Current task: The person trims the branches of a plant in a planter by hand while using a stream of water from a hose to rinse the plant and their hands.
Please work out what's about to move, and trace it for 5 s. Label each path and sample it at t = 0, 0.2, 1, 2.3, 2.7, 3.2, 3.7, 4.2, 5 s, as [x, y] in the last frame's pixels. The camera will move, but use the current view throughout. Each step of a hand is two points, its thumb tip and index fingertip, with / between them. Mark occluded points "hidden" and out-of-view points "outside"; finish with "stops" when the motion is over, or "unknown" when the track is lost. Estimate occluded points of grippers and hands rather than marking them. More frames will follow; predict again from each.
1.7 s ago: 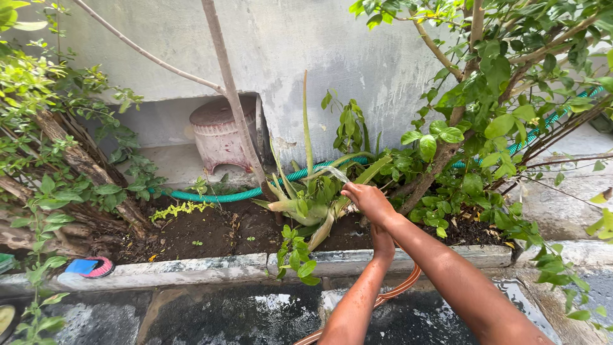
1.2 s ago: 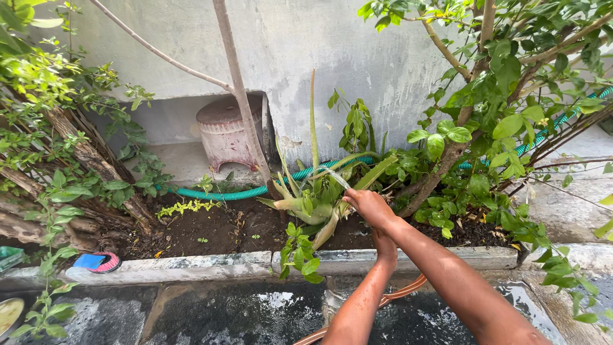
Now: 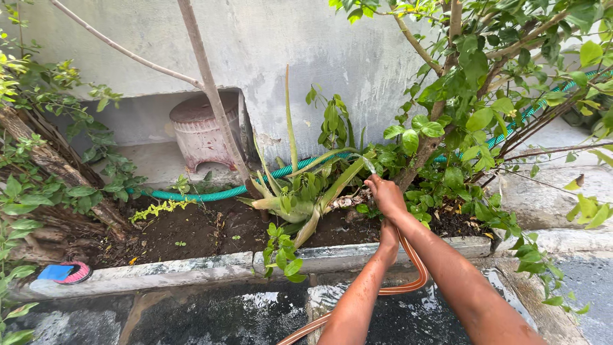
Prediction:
orange striped garden hose: [421, 273] [420, 270] [420, 260] [415, 239] [402, 237] [420, 323] [420, 326] [424, 326] [425, 323]
left hand: [390, 211]/[400, 212] [391, 205]/[400, 206] [395, 211]/[403, 211] [328, 169]/[329, 163] [359, 192]/[354, 183] [389, 190]/[378, 178] [395, 194]/[381, 180] [391, 197]/[380, 183] [370, 186]/[368, 178]
right hand: [366, 181]/[369, 181] [374, 172]/[375, 172] [383, 170]/[385, 165] [347, 171]/[344, 169] [363, 193]/[363, 190] [385, 191]/[385, 186] [383, 196]/[384, 190] [383, 196]/[382, 191] [386, 187]/[384, 188]

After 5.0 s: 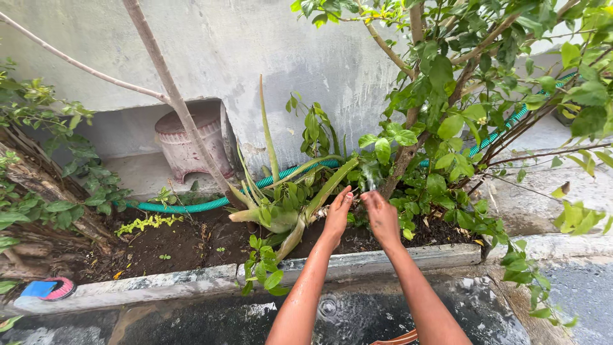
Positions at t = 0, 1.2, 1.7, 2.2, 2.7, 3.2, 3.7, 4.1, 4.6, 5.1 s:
orange striped garden hose: [406, 337] [413, 294] [415, 293] [429, 296] [438, 295] [448, 298] [502, 294] [491, 281] [502, 291] [497, 296]
left hand: [350, 194]/[350, 186] [402, 241]/[410, 224] [421, 249]/[422, 232] [440, 252]/[429, 231] [451, 254]/[441, 233] [471, 252]/[466, 238] [519, 266]/[516, 253] [483, 262]/[477, 234] [489, 229]/[485, 205] [455, 182]/[474, 158]
right hand: [365, 196]/[364, 196] [401, 182]/[396, 179] [405, 177]/[399, 177] [427, 180]/[420, 179] [441, 182]/[434, 182] [464, 178]/[456, 181] [492, 183]/[485, 184] [486, 190]/[482, 189] [497, 199]/[491, 197] [485, 203]/[480, 201]

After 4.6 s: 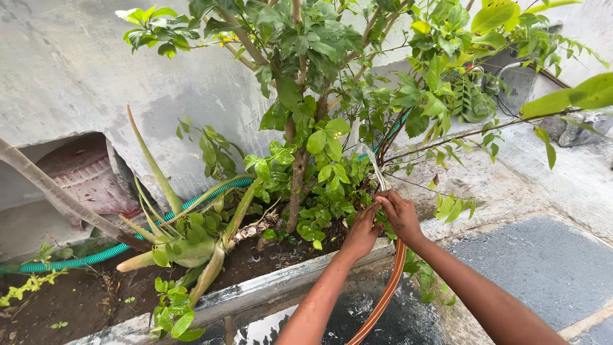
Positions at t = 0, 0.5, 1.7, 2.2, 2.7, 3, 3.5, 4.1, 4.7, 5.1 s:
orange striped garden hose: [392, 285] [388, 290] [374, 292] [382, 295] [385, 296] [396, 291] [409, 296] [416, 305] [421, 310] [424, 314]
left hand: [381, 226]/[376, 203] [344, 187]/[355, 162] [310, 163]/[327, 140] [313, 165]/[326, 144] [310, 168]/[325, 143] [310, 165]/[326, 141] [311, 166]/[326, 143] [312, 163]/[326, 142] [317, 176]/[329, 150] [349, 227]/[365, 208]
right hand: [380, 198]/[377, 196] [369, 204]/[368, 202] [348, 198]/[347, 196] [357, 205]/[357, 205] [360, 209]/[358, 208] [369, 212]/[368, 211] [380, 224]/[379, 223] [378, 233]/[379, 233] [382, 235]/[384, 235] [384, 237]/[386, 237]

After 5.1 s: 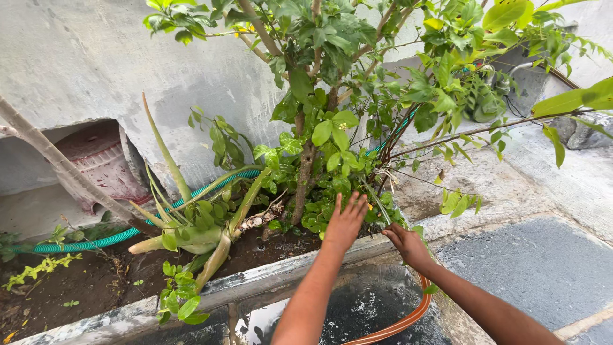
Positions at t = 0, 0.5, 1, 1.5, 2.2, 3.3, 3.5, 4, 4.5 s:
orange striped garden hose: [422, 307] [422, 313] [408, 311] [413, 311] [427, 316] [409, 298] [404, 291] [392, 273] [398, 214]
left hand: [350, 220]/[367, 202] [350, 233]/[369, 213] [345, 214]/[341, 196] [340, 203]/[333, 190] [343, 212]/[335, 199] [371, 220]/[370, 207] [380, 216]/[380, 202] [398, 215]/[401, 211] [407, 221]/[404, 213]
right hand: [385, 231]/[387, 231] [383, 239]/[384, 241] [362, 249]/[363, 247] [363, 249]/[366, 248] [388, 235]/[390, 236] [392, 211]/[391, 213] [393, 202]/[390, 203] [390, 174]/[385, 176] [382, 151]/[376, 154]

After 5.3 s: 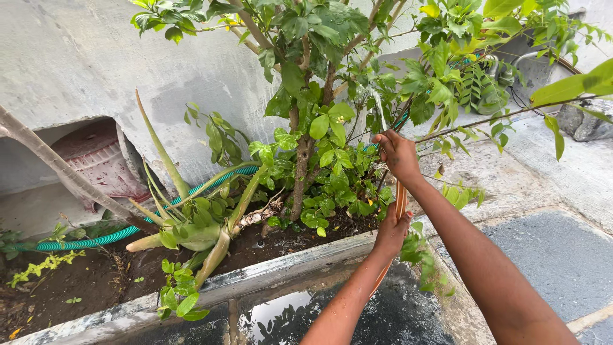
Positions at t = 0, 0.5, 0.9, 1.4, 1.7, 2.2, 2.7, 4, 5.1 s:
orange striped garden hose: [400, 203] [400, 208] [398, 210] [400, 210] [402, 214] [414, 232] [423, 238] [439, 207] [420, 267]
left hand: [410, 214]/[406, 206] [412, 218]/[406, 211] [409, 219]/[405, 211] [409, 218]/[403, 212] [411, 223]/[403, 218] [423, 239]/[411, 230] [431, 246]/[421, 237] [444, 221]/[434, 209] [476, 209]/[464, 189]
right hand: [378, 137]/[376, 142] [374, 146]/[373, 150] [372, 149]/[370, 152] [380, 145]/[377, 149] [387, 150]/[385, 153] [400, 173]/[397, 174] [417, 180]/[413, 179] [449, 133]/[436, 138] [467, 101]/[458, 109]

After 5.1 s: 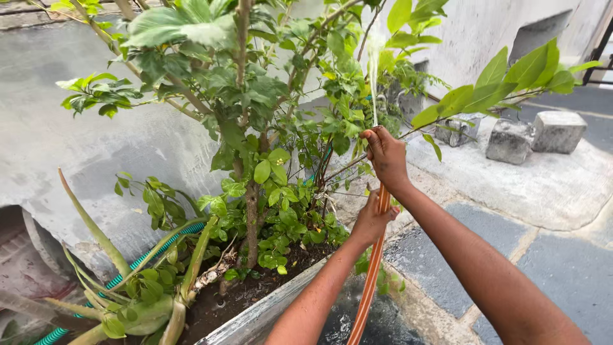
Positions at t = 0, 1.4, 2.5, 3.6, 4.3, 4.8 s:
orange striped garden hose: [373, 268] [365, 300] [325, 302] [307, 293] [315, 275] [311, 287]
left hand: [397, 208]/[385, 196] [384, 227]/[369, 209] [335, 223]/[319, 199] [321, 204]/[303, 189] [324, 212]/[308, 193] [322, 218]/[309, 195]
right hand: [366, 131]/[361, 137] [345, 185]/[343, 184] [288, 180]/[288, 177] [267, 143]/[266, 144] [272, 154]/[272, 155] [274, 167]/[273, 165]

